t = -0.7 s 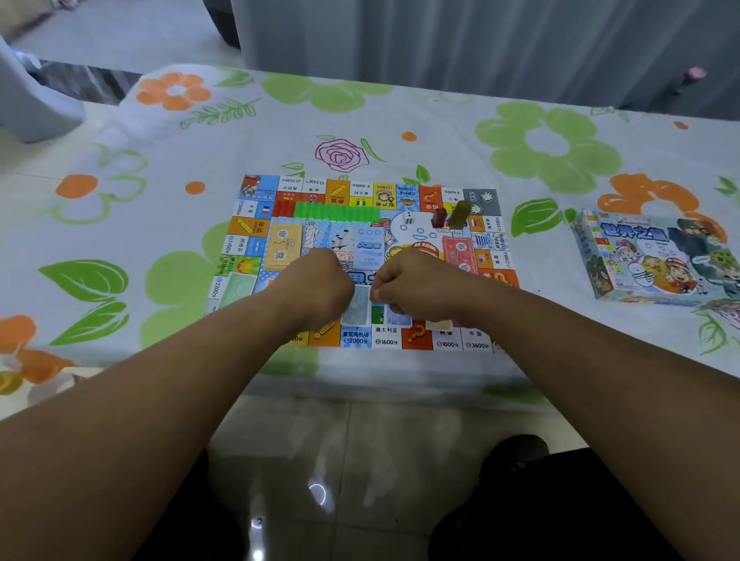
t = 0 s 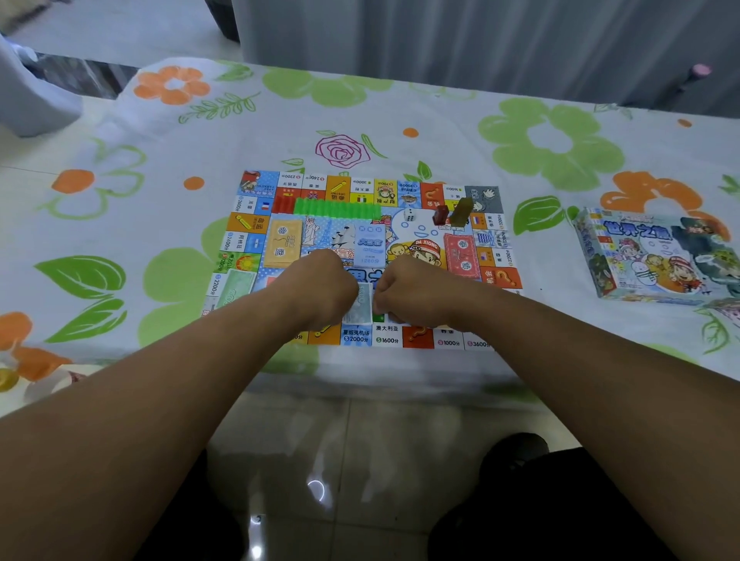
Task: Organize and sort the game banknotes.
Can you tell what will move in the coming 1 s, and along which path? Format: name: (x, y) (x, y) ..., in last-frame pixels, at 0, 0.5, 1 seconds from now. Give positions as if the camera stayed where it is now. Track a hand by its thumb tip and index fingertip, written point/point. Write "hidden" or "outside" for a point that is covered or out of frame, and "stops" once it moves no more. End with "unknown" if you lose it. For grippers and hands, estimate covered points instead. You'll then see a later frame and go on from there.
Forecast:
left hand: (338, 285)/(337, 294) (342, 285)/(342, 294) (344, 255)/(362, 266)

